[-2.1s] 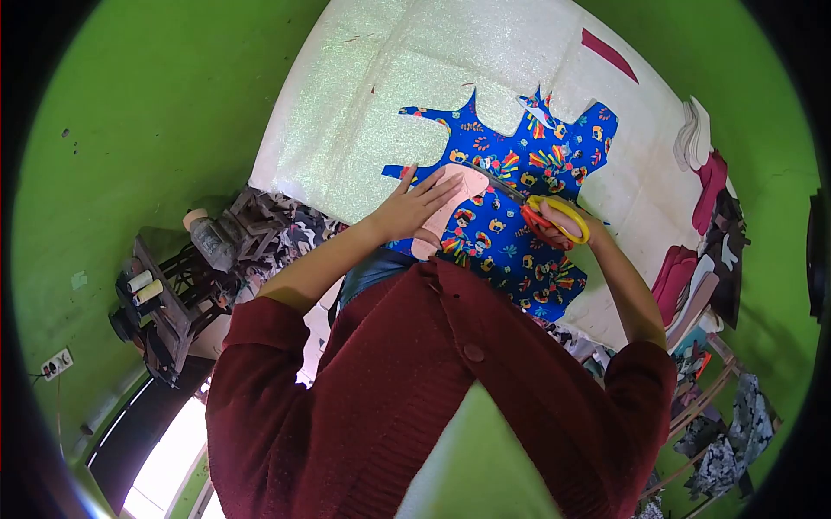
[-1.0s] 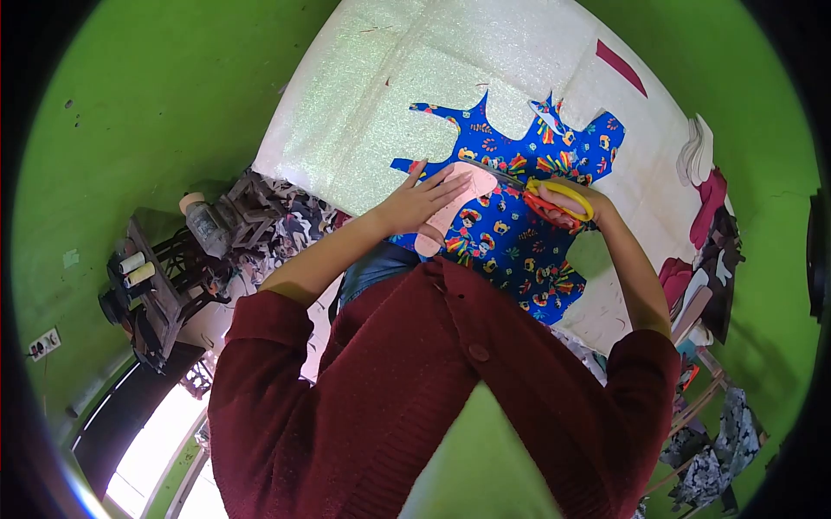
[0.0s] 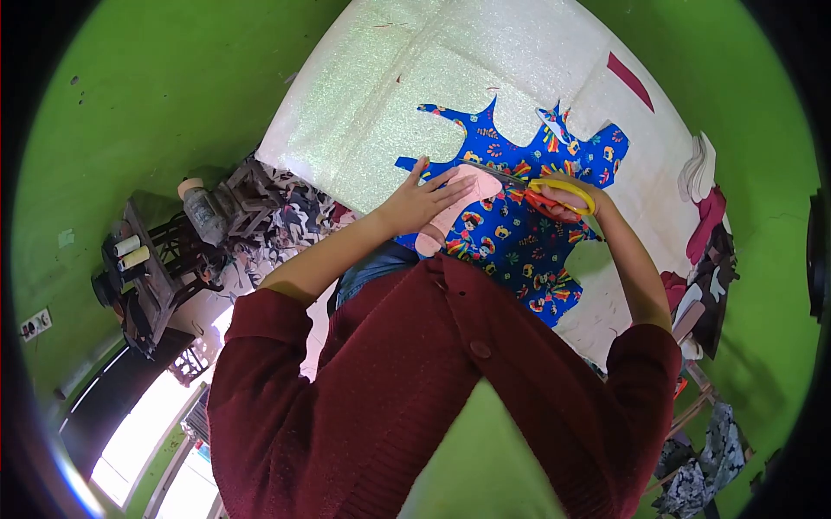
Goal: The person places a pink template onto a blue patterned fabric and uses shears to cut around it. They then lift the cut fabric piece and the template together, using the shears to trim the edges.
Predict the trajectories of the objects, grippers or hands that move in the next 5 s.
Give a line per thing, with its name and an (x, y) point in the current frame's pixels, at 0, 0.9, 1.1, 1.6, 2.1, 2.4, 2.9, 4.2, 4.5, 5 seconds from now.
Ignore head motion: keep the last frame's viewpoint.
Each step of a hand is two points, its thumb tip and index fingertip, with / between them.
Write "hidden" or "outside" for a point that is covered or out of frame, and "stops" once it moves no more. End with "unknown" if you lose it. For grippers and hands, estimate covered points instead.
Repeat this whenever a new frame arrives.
shears with yellow and orange handles: (526, 184) (522, 181) (519, 179) (517, 178) (517, 178) (514, 176) (513, 176) (512, 171) (512, 169) (539, 157)
right hand: (539, 185)/(552, 202) (537, 184)/(546, 201) (531, 181)/(545, 198) (529, 175)/(551, 196) (528, 181)/(546, 198) (526, 174)/(544, 199) (524, 170)/(538, 193) (522, 166)/(539, 190) (520, 171)/(539, 186) (550, 164)/(533, 181)

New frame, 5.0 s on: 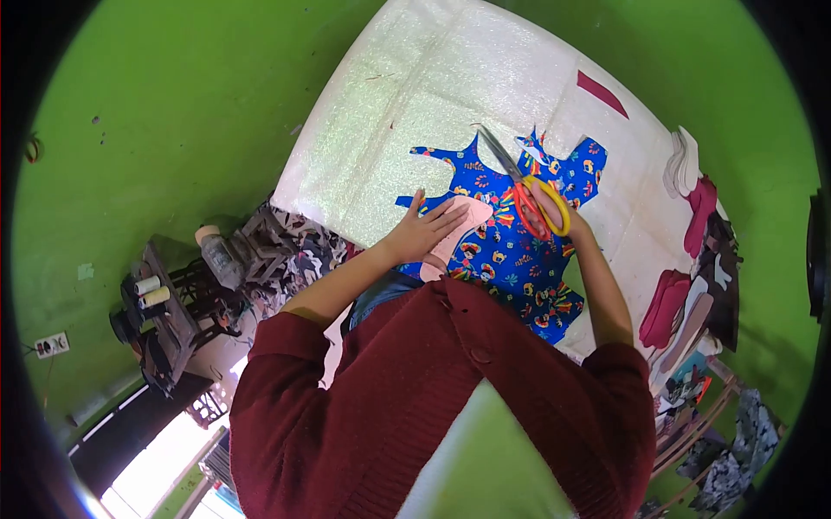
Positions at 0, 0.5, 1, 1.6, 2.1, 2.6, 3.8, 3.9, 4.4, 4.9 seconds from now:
shears with yellow and orange handles: (519, 180) (520, 257) (480, 290) (473, 288) (480, 234) (480, 219) (474, 230) (476, 232) (465, 234) (460, 230)
pink template: (449, 234) (449, 234) (451, 233) (431, 214) (414, 183) (389, 171) (379, 164) (379, 167) (371, 182) (367, 182)
small blue patterned fabric piece: hidden (416, 254) (423, 244) (410, 216) (383, 190) (371, 187) (342, 181) (340, 184) (339, 203) (335, 204)
left hand: (442, 271)/(466, 217) (443, 246)/(466, 219) (452, 230)/(479, 195) (422, 200)/(429, 185) (377, 176)/(397, 153) (345, 162)/(362, 151) (340, 137)/(356, 122) (336, 139)/(356, 119) (343, 170)/(362, 163) (341, 162)/(353, 158)
right hand: (529, 185)/(518, 203) (499, 272)/(504, 268) (439, 296)/(462, 293) (427, 277)/(459, 276) (421, 233)/(480, 207) (414, 219)/(463, 188) (410, 220)/(448, 211) (412, 221)/(449, 212) (408, 225)/(448, 218) (402, 224)/(442, 220)

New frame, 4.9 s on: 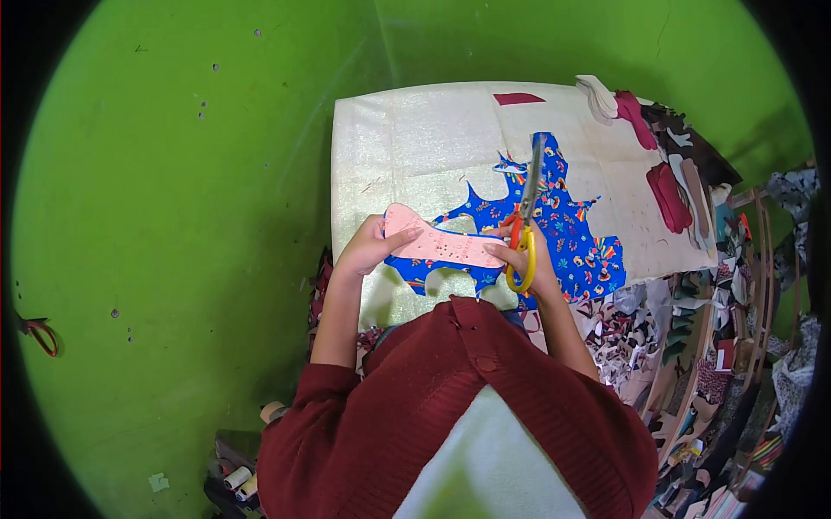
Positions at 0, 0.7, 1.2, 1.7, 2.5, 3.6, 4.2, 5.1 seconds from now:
shears with yellow and orange handles: (525, 223) (510, 205) (511, 206) (514, 208) (526, 210) (520, 233) stops
pink template: (438, 243) (436, 209) (436, 214) (436, 225) (434, 230) (442, 260) (443, 265) (447, 269)
small blue patterned fabric piece: (432, 262) (423, 230) (424, 234) (426, 244) (428, 252) (438, 281) (439, 287) (442, 292)
left hand: (417, 232)/(420, 229) (379, 232)/(407, 199) (403, 204)/(407, 192) (407, 202)/(419, 198) (410, 211)/(428, 205) (396, 214)/(433, 236) (396, 226)/(439, 250) (405, 228)/(445, 245)
right hand: (488, 245)/(508, 229) (478, 231)/(497, 212) (484, 231)/(505, 215) (485, 237)/(504, 215) (488, 238)/(507, 219) (492, 262)/(507, 240) (495, 258)/(506, 248) (498, 264)/(511, 246)

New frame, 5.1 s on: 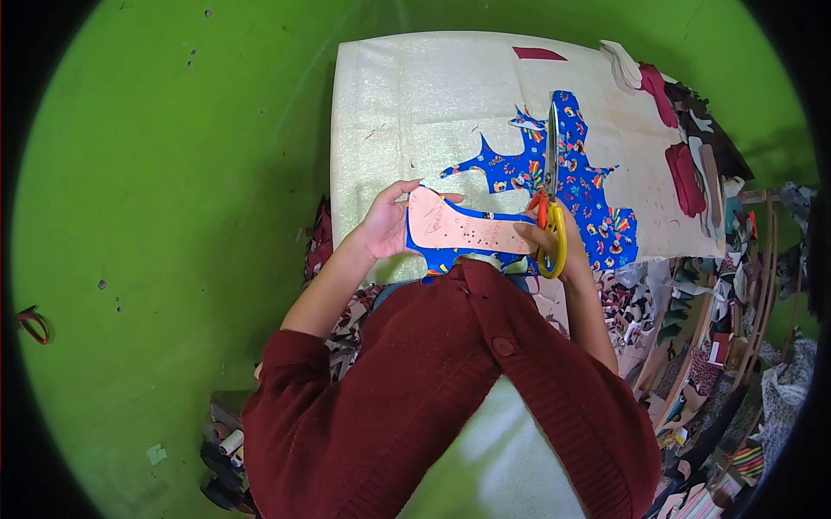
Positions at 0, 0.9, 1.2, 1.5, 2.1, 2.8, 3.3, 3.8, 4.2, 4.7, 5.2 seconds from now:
shears with yellow and orange handles: (551, 197) (551, 166) (547, 145) (536, 149) (526, 161) (529, 164) (528, 163) (527, 164) (524, 190) (582, 158) (550, 144)
pink template: (461, 228) (466, 169) (454, 142) (450, 127) (446, 131) (435, 127) (437, 128) (434, 131) (403, 117) (468, 180) (472, 207)
small blue patterned fabric piece: (453, 253) (449, 190) (435, 164) (420, 137) (410, 135) (400, 128) (402, 130) (399, 136) (372, 134) (441, 177) (448, 193)
left hand: (416, 179)/(460, 200) (367, 158)/(418, 157) (413, 187)/(415, 135) (443, 178)/(450, 159) (460, 166)/(422, 116) (451, 158)/(416, 116) (452, 158)/(417, 116) (446, 157)/(431, 133) (429, 140)/(424, 110) (456, 215)/(452, 219) (454, 238)/(460, 226)
right hand: (518, 227)/(533, 208) (519, 189)/(539, 172) (508, 172)/(533, 160) (494, 163)/(519, 158) (484, 171)/(511, 159) (484, 186)/(502, 168) (483, 186)/(507, 171) (481, 187)/(506, 171) (500, 203)/(508, 195) (541, 169)/(564, 141) (508, 176)/(523, 147)

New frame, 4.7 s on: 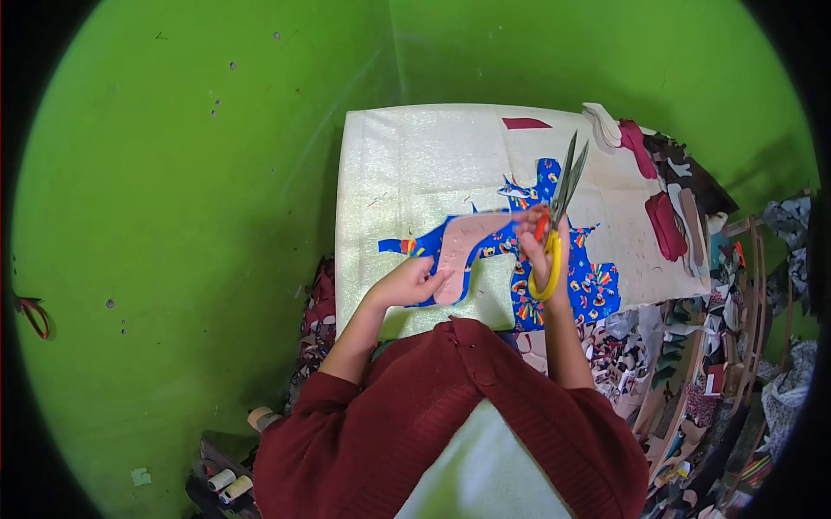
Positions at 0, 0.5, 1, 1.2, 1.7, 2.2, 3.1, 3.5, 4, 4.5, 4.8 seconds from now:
shears with yellow and orange handles: (553, 223) (526, 214) (521, 213) (522, 212) (522, 212) (520, 211) (520, 202) (538, 232) (524, 250) (504, 238) (497, 236)
pink template: (458, 247) (462, 270) (462, 276) (462, 275) (463, 274) (462, 273) (466, 270) (455, 217) (431, 160) (416, 157) (406, 161)
small blue patterned fabric piece: (435, 244) (441, 258) (443, 261) (442, 259) (442, 257) (442, 256) (443, 251) (427, 212) (404, 172) (392, 177) (384, 184)
left hand: (448, 277)/(444, 281) (446, 297)/(451, 286) (457, 291)/(465, 275) (455, 293)/(465, 269) (455, 289)/(464, 270) (458, 287)/(465, 261) (462, 293)/(464, 259) (466, 240)/(453, 214) (453, 180)/(432, 171) (444, 168)/(424, 169) (430, 168)/(415, 179)
right hand: (519, 235)/(539, 209) (490, 243)/(504, 217) (488, 242)/(503, 217) (488, 243)/(505, 217) (490, 240)/(506, 216) (488, 233)/(505, 215) (489, 226)/(508, 207) (522, 244)/(537, 231) (526, 266)/(513, 249) (506, 247)/(494, 245) (496, 243)/(489, 240)

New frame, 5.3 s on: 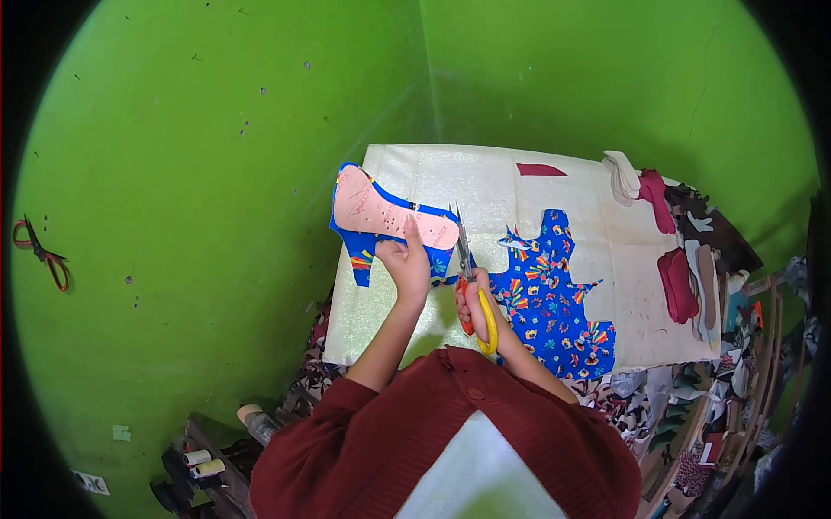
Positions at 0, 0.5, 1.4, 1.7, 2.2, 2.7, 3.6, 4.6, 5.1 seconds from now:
shears with yellow and orange handles: (469, 279) (470, 278) (485, 284) (482, 281) (483, 285) (484, 288) (489, 293) (492, 293) (495, 296)
pink template: (388, 217) (388, 223) (397, 222) (399, 222) (404, 219) (404, 219) (417, 221) (424, 226) (425, 226)
small blue patterned fabric piece: (370, 240) (372, 246) (379, 244) (380, 242) (382, 235) (382, 234) (393, 230) (399, 234) (400, 233)
left hand: (413, 221)/(402, 245) (412, 226)/(404, 247) (417, 228)/(404, 248) (414, 226)/(406, 245) (421, 227)/(407, 236) (420, 227)/(406, 240) (434, 232)/(414, 233) (443, 239)/(422, 234) (441, 237)/(427, 232)
right hand: (467, 284)/(463, 280) (470, 282)/(465, 284) (482, 287)/(484, 283) (483, 290)/(482, 289) (485, 298)/(485, 301) (486, 299)/(486, 303) (493, 300)/(490, 301) (496, 295)/(493, 305) (502, 298)/(497, 304)

